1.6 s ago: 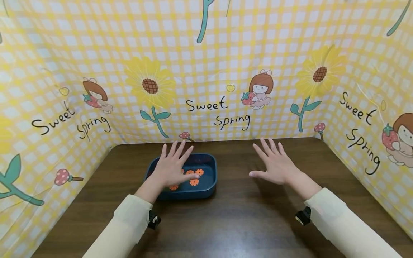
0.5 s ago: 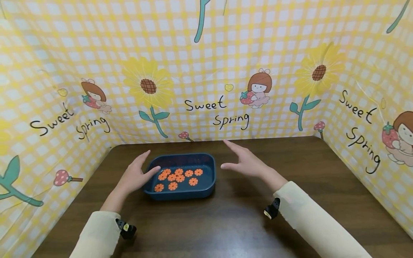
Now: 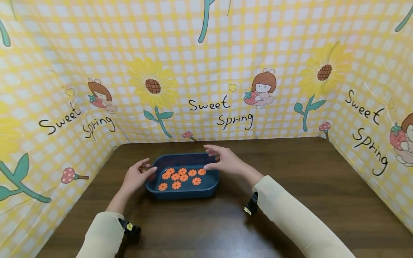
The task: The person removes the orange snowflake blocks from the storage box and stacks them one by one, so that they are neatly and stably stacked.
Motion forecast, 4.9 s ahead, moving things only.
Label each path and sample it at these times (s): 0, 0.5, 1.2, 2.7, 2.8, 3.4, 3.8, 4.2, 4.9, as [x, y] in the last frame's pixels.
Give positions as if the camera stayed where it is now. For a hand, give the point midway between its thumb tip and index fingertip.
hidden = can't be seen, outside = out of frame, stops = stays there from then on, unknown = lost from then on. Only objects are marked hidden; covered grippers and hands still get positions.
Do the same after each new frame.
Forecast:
orange snowflake block: [197, 181] [197, 181] [197, 181] [190, 183] [190, 183] [189, 183] [189, 183] [187, 178] [192, 163]
right hand: [197, 156] [187, 162] [187, 177] [183, 182] [183, 182] [184, 182] [182, 182] [181, 176] [186, 162]

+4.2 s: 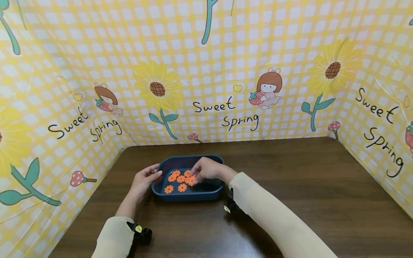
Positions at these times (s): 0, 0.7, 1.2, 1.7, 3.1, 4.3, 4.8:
orange snowflake block: [192, 181] [197, 165] [212, 157] [231, 152] [255, 164] [253, 169] [253, 169]
right hand: [186, 179] [191, 164] [207, 155] [226, 152] [249, 163] [246, 169] [246, 168]

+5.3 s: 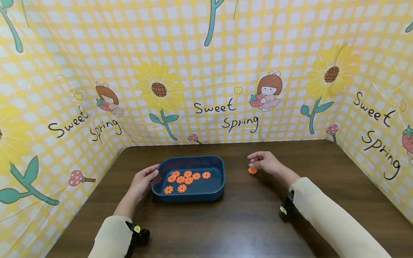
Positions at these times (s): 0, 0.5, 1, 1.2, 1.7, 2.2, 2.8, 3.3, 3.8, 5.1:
orange snowflake block: [206, 175] [206, 175] [206, 175] [206, 175] [206, 175] [206, 175] [205, 176] [200, 181] stops
right hand: [242, 161] [226, 154] [206, 156] [200, 158] [194, 164] [195, 168] [195, 172] [192, 179] [193, 181] [192, 182]

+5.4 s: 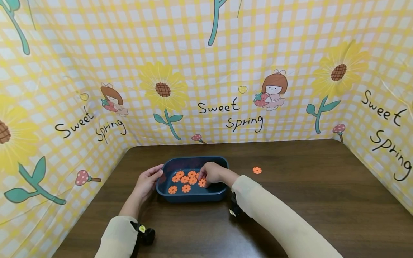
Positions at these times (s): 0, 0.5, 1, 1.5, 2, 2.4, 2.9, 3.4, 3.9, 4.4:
orange snowflake block: [202, 183] [201, 182] [200, 171] [212, 160] [230, 155] [245, 156] [255, 161] [257, 166] stops
right hand: [195, 182] [193, 181] [192, 169] [204, 158] [222, 154] [237, 156] [247, 161] [249, 166] stops

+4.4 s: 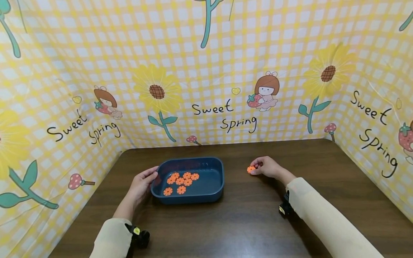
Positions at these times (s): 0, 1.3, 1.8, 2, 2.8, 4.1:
right hand: [243, 169] [243, 167] [234, 157] [224, 154] [189, 163] [186, 176]

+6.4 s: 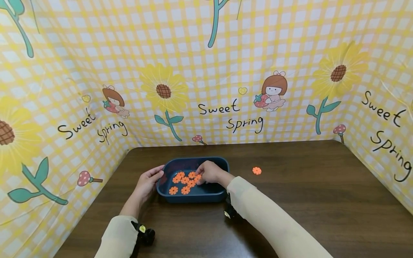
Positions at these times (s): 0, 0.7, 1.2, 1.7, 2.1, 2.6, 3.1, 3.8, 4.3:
orange snowflake block: [198, 178] [198, 170] [206, 161] [221, 155] [237, 155] [252, 161] [257, 166] [257, 169] [257, 169]
right hand: [190, 179] [191, 169] [199, 161] [214, 155] [229, 155] [244, 160] [250, 165] [249, 168] [248, 169]

